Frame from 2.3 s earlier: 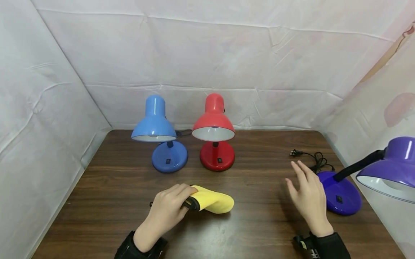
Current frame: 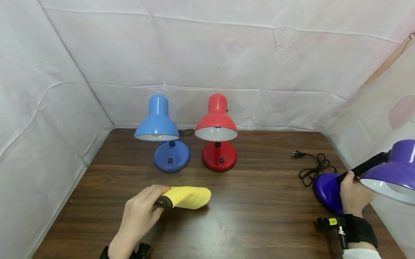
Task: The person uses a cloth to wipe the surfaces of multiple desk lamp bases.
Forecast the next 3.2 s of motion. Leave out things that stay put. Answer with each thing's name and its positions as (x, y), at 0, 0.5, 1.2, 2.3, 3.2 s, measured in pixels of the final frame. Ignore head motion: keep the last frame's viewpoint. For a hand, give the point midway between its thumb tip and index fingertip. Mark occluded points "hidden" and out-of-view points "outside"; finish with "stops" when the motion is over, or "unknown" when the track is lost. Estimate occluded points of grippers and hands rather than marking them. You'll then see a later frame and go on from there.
purple desk lamp: (373, 162) (371, 162) (366, 163) (346, 164) (317, 164)
right hand: (363, 171) (358, 170) (345, 175) (320, 176) (287, 178)

